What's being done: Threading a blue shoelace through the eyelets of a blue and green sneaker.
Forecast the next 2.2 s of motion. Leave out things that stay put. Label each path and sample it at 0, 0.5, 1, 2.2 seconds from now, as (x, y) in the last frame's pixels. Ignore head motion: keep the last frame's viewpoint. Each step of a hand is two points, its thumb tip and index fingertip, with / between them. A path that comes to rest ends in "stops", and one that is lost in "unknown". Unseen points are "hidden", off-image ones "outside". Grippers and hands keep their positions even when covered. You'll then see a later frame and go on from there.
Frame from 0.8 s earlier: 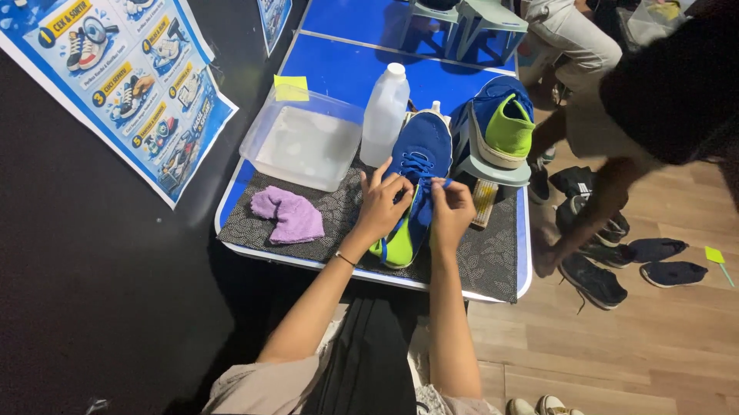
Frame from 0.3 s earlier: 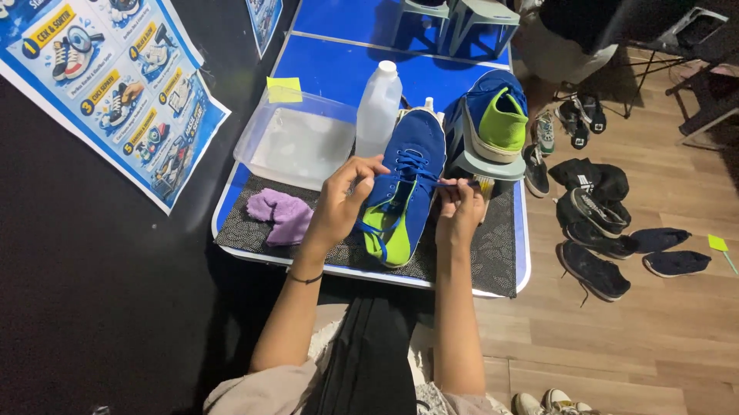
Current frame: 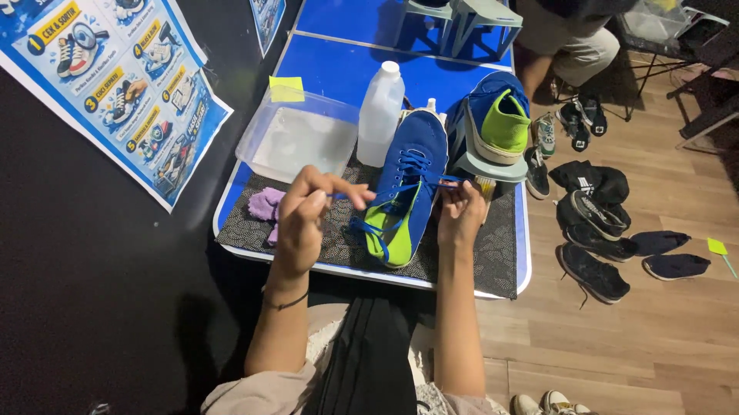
blue shoelace: (402, 188) (388, 226) (411, 185) (410, 184)
left hand: (323, 195)/(337, 209) (300, 325)/(299, 330) (398, 216)/(389, 206) (415, 238)/(404, 238)
right hand: (468, 180)/(465, 185) (432, 183)/(428, 183) (438, 178)/(432, 187) (425, 181)/(425, 178)

